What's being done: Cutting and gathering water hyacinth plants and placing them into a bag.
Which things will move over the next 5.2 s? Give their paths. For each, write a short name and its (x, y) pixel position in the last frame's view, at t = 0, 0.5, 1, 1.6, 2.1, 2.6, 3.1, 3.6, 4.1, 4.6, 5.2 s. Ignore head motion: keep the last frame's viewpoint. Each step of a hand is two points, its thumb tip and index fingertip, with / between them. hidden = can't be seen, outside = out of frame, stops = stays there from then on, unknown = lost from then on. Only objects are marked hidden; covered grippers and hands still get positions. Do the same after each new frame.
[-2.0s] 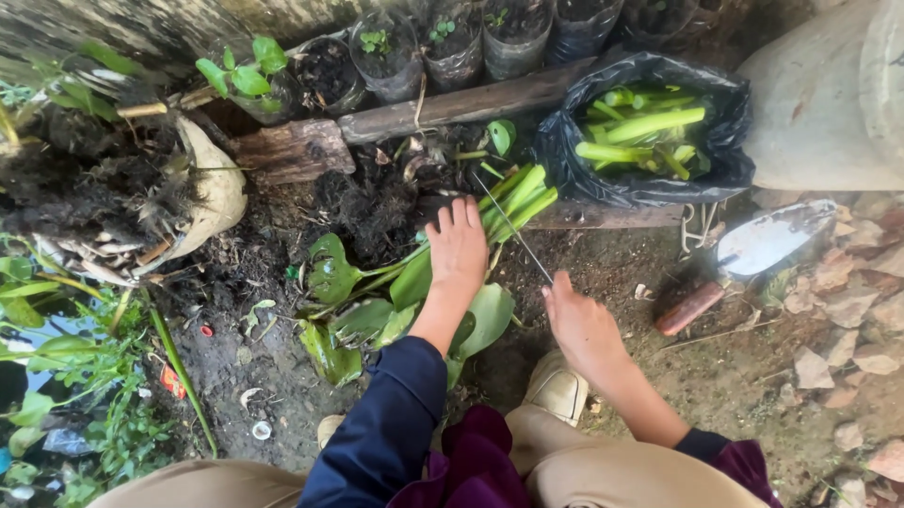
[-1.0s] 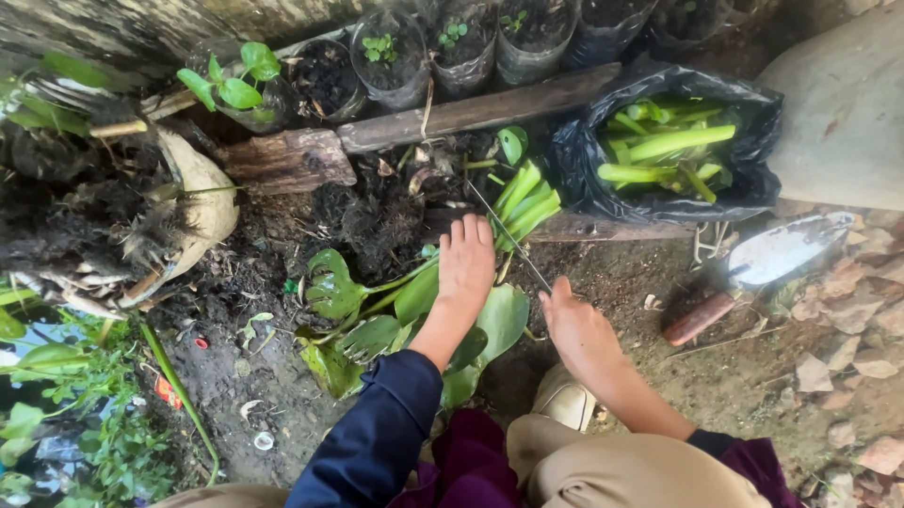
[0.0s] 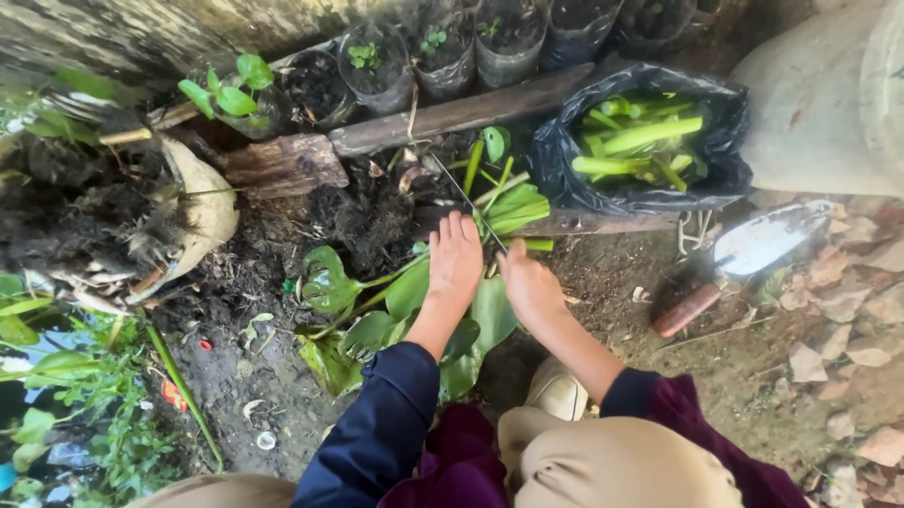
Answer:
knife with yellow handle: (475, 210) (481, 216) (518, 282) stops
leafy water hyacinth bunch: (427, 292) (430, 311) (411, 351) (406, 351) (403, 349) (413, 347) (414, 331) (416, 326) (415, 326) (409, 333) (405, 336)
handful of cut leaves and stalks: (518, 210) (518, 210) (528, 232) (492, 230) (498, 224) (648, 107) stops
bundle of short green stalks: (487, 175) (487, 175) (487, 175) (487, 175) (487, 175) (487, 175) (487, 175) (487, 175) (487, 175) (471, 154) (570, 98)
long green stalk piece: hidden hidden hidden hidden hidden (526, 226) (526, 226) (514, 244) (701, 87) stops
left hand: (466, 235)/(465, 216) (457, 256)/(427, 224) (411, 288)/(372, 243) (418, 295)/(394, 256) (418, 294)/(394, 257) (431, 284)/(414, 257) (449, 271)/(435, 232) (451, 269)/(437, 231) (452, 272)/(431, 232) (450, 283)/(430, 242) (438, 272)/(419, 237)
right hand: (491, 260)/(507, 260) (506, 271)/(522, 258) (531, 276)/(544, 258) (518, 245)/(479, 217) (517, 229)/(504, 213) (664, 144)/(671, 83) (541, 256)/(549, 233) (530, 249)/(533, 244) (658, 164)/(684, 120) (480, 159)/(450, 144) (566, 125)/(546, 105)

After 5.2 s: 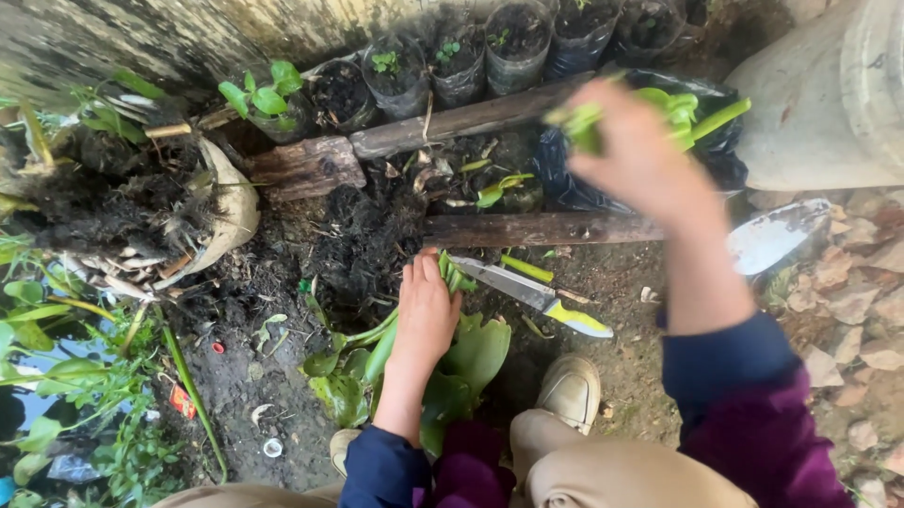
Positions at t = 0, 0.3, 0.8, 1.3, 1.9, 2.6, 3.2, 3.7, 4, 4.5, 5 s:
knife with yellow handle: (533, 294) (533, 294) (533, 294) (533, 294) (533, 294) (533, 294) (555, 288) (543, 272) (548, 271) (524, 226) (645, 264)
leafy water hyacinth bunch: (421, 353) (417, 356) (417, 351) (416, 357) (445, 363) (422, 208) (393, 219) (395, 218) (423, 215) (576, 299) (452, 205)
bundle of short green stalks: (585, 124) (623, 146) hidden hidden hidden hidden hidden hidden hidden hidden hidden
short green stalk piece: (527, 268) (527, 268) (527, 268) (517, 271) (715, 159) hidden hidden hidden hidden hidden hidden
left hand: (454, 290)/(435, 255) (454, 293)/(434, 257) (455, 297)/(434, 261) (453, 301)/(434, 263) (460, 298)/(442, 261) (328, 194)/(311, 215) (320, 244)/(314, 261) (320, 247)/(316, 261) (325, 235)/(321, 248) (562, 313)/(514, 307) (371, 225)/(364, 242)
right hand: (581, 149)/(562, 131) (639, 169)/(662, 90) (491, 184)/(485, 179) (536, 289)/(536, 281) (692, 165)/(707, 163) (575, 334)/(579, 307) (586, 343)/(593, 332) (558, 320)/(569, 317) (566, 319)/(579, 311) (575, 317)/(583, 309) (639, 333)/(634, 344)

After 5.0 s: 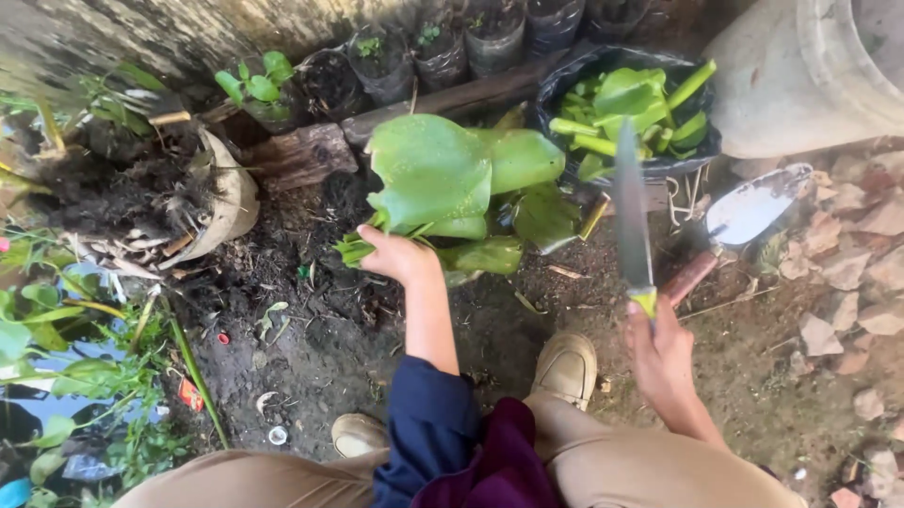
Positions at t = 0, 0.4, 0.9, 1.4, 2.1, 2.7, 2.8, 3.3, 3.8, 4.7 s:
knife with yellow handle: (636, 240) (562, 242) (636, 154) (624, 152) (513, 185) (612, 162) (606, 174) (502, 237) (516, 250) (478, 213)
leafy water hyacinth bunch: (445, 195) (443, 185) (537, 227) (542, 216) (486, 222) (480, 170) (489, 182) (497, 200) (494, 200) (499, 192)
left hand: (367, 218)/(362, 236) (356, 213)/(356, 234) (556, 274)/(525, 279) (589, 376)/(540, 273) (526, 320)/(512, 294) (466, 270)/(455, 233) (454, 271)/(448, 252) (447, 253)/(456, 232) (450, 257)/(452, 235) (461, 246)/(466, 240)
right hand: (635, 308)/(631, 319) (552, 314)/(567, 307) (598, 225)/(581, 206) (556, 245)/(569, 213) (476, 301)/(495, 259) (604, 237)/(594, 246) (617, 243)/(595, 246) (536, 287)/(548, 274) (557, 305)/(569, 294) (498, 263)/(510, 257)

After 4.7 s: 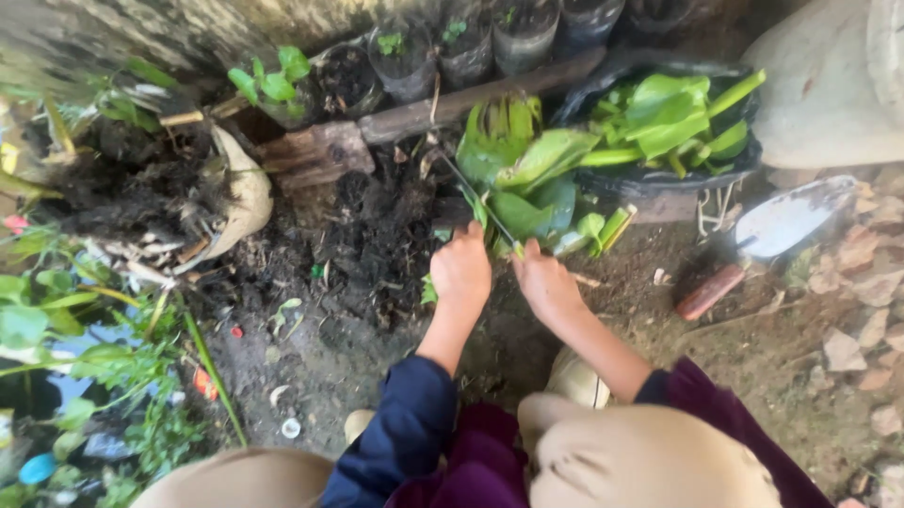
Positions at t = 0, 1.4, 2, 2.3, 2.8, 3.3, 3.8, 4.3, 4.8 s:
knife with yellow handle: (489, 212) (488, 245) (507, 289) (455, 293) (478, 294) stops
leafy water hyacinth bunch: (511, 190) (462, 202) (423, 207) (465, 167) (511, 172) (525, 184) (557, 209) (640, 222) outside
black plastic bag: (658, 124) (658, 124) (658, 124) (658, 124) (658, 124) (658, 124) (658, 124) (658, 124) (672, 103)
left hand: (470, 244)/(476, 237) (445, 232)/(439, 227) (429, 220)/(419, 228) (481, 198)/(436, 177) (524, 225)/(480, 167) (515, 235)/(488, 177) (565, 296)/(549, 225) (607, 274)/(616, 245) (564, 153)/(576, 134)
right hand: (507, 262)/(520, 256) (514, 298)/(520, 298) (504, 309)/(521, 297) (502, 327)/(516, 311) (531, 239)/(607, 199) (518, 247)/(546, 196) (521, 240)/(550, 208) (608, 233)/(642, 208) (887, 195)/outside

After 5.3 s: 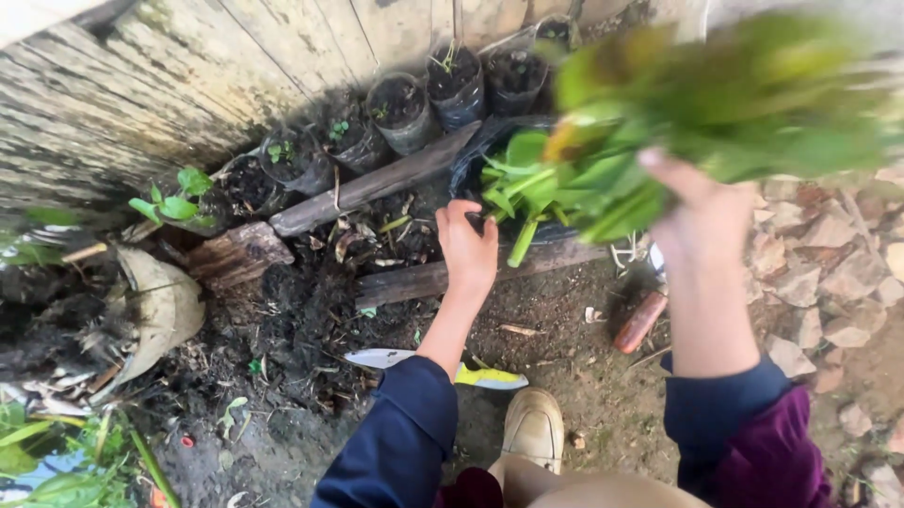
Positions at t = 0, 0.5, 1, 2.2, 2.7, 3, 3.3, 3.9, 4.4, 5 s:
leafy water hyacinth bunch: (692, 127) (524, 175) (541, 169) (530, 165) (555, 171) (571, 181) (580, 164) (569, 178) (592, 176) (569, 170)
black plastic bag: (525, 181) (526, 155) (544, 172) (531, 170) (548, 170) (555, 168) (568, 166) (559, 184) (573, 181) (582, 178)
left hand: (486, 221)/(476, 207) (502, 213)/(477, 165) (495, 248)/(481, 179) (469, 240)/(452, 170) (506, 238)/(538, 176) (548, 246)/(588, 154) (587, 204)/(594, 143) (555, 232)/(566, 178) (589, 226)/(551, 119) (597, 203)/(611, 181)
right hand: (643, 144)/(714, 99) (541, 207)/(545, 169) (498, 205)/(503, 199) (486, 192)/(485, 183) (617, 200)/(617, 176) (608, 211)/(626, 189) (620, 213)/(631, 179) (648, 172)/(655, 162) (636, 181)/(652, 165) (666, 170)/(671, 151)

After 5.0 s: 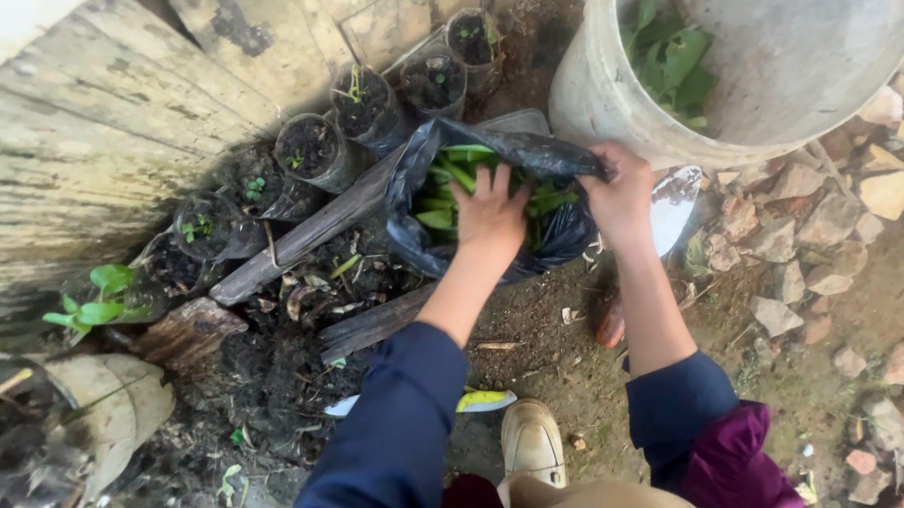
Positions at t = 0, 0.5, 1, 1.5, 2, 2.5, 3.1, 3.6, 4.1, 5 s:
leafy water hyacinth bunch: (483, 190) (479, 199) (437, 212) (430, 228) (430, 228) (449, 200) (452, 194) (453, 202) stops
black plastic bag: (494, 200) (491, 204) (466, 210) (462, 213) (472, 209) (474, 199) (476, 192) (462, 207) stops
clump of leafy greens: (670, 63) (670, 63) (670, 63) (670, 63) (670, 63) (670, 63) (670, 63) (670, 63) (654, 96) (649, 57)
left hand: (519, 219)/(530, 191) (465, 226)/(450, 222) (411, 279)/(374, 212) (409, 275)/(376, 212) (408, 278)/(385, 211) (546, 218)/(562, 197) (539, 221)/(547, 213) (393, 273)/(407, 244) (300, 334)/(292, 322) (409, 228)/(393, 202)
right hand: (576, 175)/(576, 155) (523, 246)/(525, 193) (512, 234)/(496, 195) (472, 232)/(474, 219) (573, 208)/(578, 200) (569, 198)/(581, 173) (565, 194)/(580, 165) (667, 115)/(649, 2) (632, 159)/(600, 62) (690, 64)/outside

